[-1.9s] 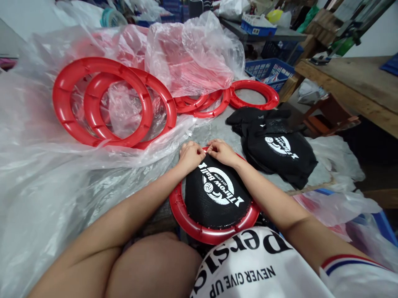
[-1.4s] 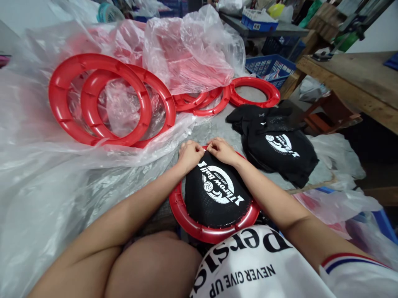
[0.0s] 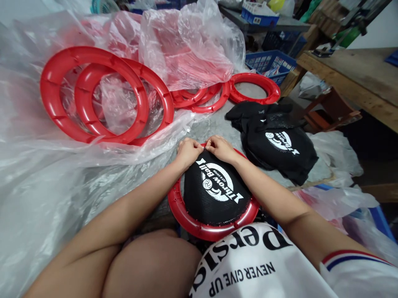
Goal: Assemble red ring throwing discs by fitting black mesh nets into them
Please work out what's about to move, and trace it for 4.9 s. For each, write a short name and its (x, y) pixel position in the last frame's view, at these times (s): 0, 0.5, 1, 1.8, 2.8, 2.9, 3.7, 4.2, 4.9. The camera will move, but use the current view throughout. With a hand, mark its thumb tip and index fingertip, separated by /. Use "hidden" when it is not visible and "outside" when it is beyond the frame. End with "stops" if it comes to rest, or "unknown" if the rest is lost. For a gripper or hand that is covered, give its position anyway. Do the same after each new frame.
red ring disc with black mesh net: (213, 191) (213, 191) (213, 191) (211, 193) (208, 195) (207, 195) (203, 193) stops
right hand: (207, 147)/(207, 148) (208, 146)/(208, 148) (209, 148)/(207, 147) (208, 151)/(208, 153) (212, 151)/(215, 151) (212, 152)/(215, 152) (211, 149)/(214, 149) (217, 151)/(217, 150) (216, 151)/(217, 151)

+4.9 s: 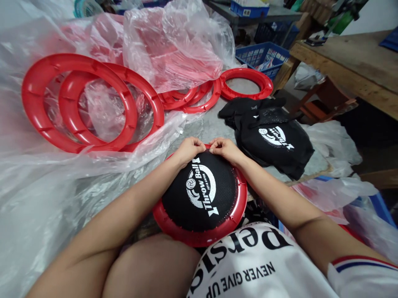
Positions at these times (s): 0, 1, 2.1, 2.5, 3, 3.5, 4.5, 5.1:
red ring disc with black mesh net: (200, 195) (200, 194) (200, 193) (200, 193) (200, 193) (201, 194) (208, 191) (205, 198)
left hand: (205, 149)/(204, 149) (202, 148)/(203, 150) (210, 149)/(214, 151) (212, 150)/(212, 153) (212, 148)/(212, 153) (210, 148)/(211, 152) (192, 165)/(187, 164) (196, 159)/(197, 162)
right hand: (210, 152)/(211, 151) (213, 149)/(213, 151) (216, 148)/(216, 149) (215, 153)/(218, 155) (216, 152)/(218, 154) (216, 151)/(218, 154) (231, 154)/(228, 153) (234, 166)/(229, 159)

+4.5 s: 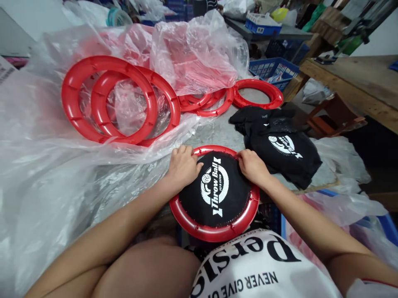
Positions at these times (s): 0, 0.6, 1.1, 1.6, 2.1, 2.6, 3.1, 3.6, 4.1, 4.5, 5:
red ring disc with black mesh net: (215, 191) (211, 198) stops
left hand: (202, 164)/(197, 163) (206, 160)/(206, 162) (202, 155)/(203, 157) (202, 154)/(202, 157) (200, 153)/(202, 156) (200, 152)/(201, 155) (195, 164)/(197, 163) (203, 167)/(200, 165) (204, 160)/(203, 162) (203, 156)/(203, 160) (202, 155)/(202, 158)
right hand: (239, 158)/(236, 157) (242, 170)/(237, 163) (209, 150)/(208, 153) (210, 154)/(209, 156) (211, 153)/(210, 155) (210, 151)/(209, 153) (213, 153)/(210, 153) (221, 157)/(217, 154) (220, 157)/(216, 155) (215, 154)/(213, 155) (211, 156)/(212, 158)

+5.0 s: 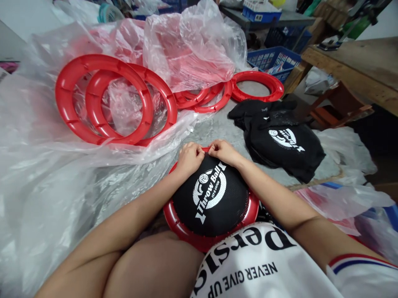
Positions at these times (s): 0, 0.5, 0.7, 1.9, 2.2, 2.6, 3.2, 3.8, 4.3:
left hand: (201, 152)/(201, 155) (200, 152)/(201, 155) (197, 157)/(199, 157) (206, 151)/(207, 154) (205, 150)/(206, 153) (204, 149)/(206, 152) (203, 149)/(205, 151) (203, 149)/(204, 151) (194, 156)/(197, 155)

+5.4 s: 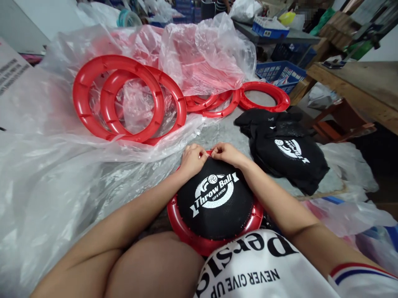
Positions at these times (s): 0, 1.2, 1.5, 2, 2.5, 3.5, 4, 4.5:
red ring disc with black mesh net: (215, 201) (214, 201) (216, 201) (215, 201) (215, 202) (216, 189) (217, 186) (217, 181)
left hand: (205, 154)/(206, 158) (203, 153)/(204, 156) (195, 158)/(202, 156) (201, 158)/(200, 160) (200, 158)/(200, 160) (192, 143)/(194, 135) unknown
right hand: (213, 157)/(214, 159) (214, 153)/(213, 155) (211, 152)/(208, 153) (205, 156)/(206, 159) (206, 155)/(206, 158) (214, 149)/(213, 149) (232, 150)/(231, 148) (253, 167)/(246, 162)

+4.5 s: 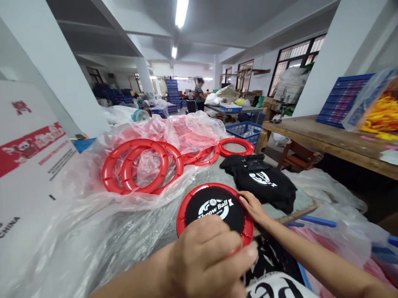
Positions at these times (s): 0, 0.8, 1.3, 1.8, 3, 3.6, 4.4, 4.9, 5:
left hand: (244, 282)/(255, 255) (233, 249)/(234, 228) (221, 240)/(225, 222) (231, 247)/(235, 227) (238, 247)/(239, 231) (241, 246)/(241, 226) stops

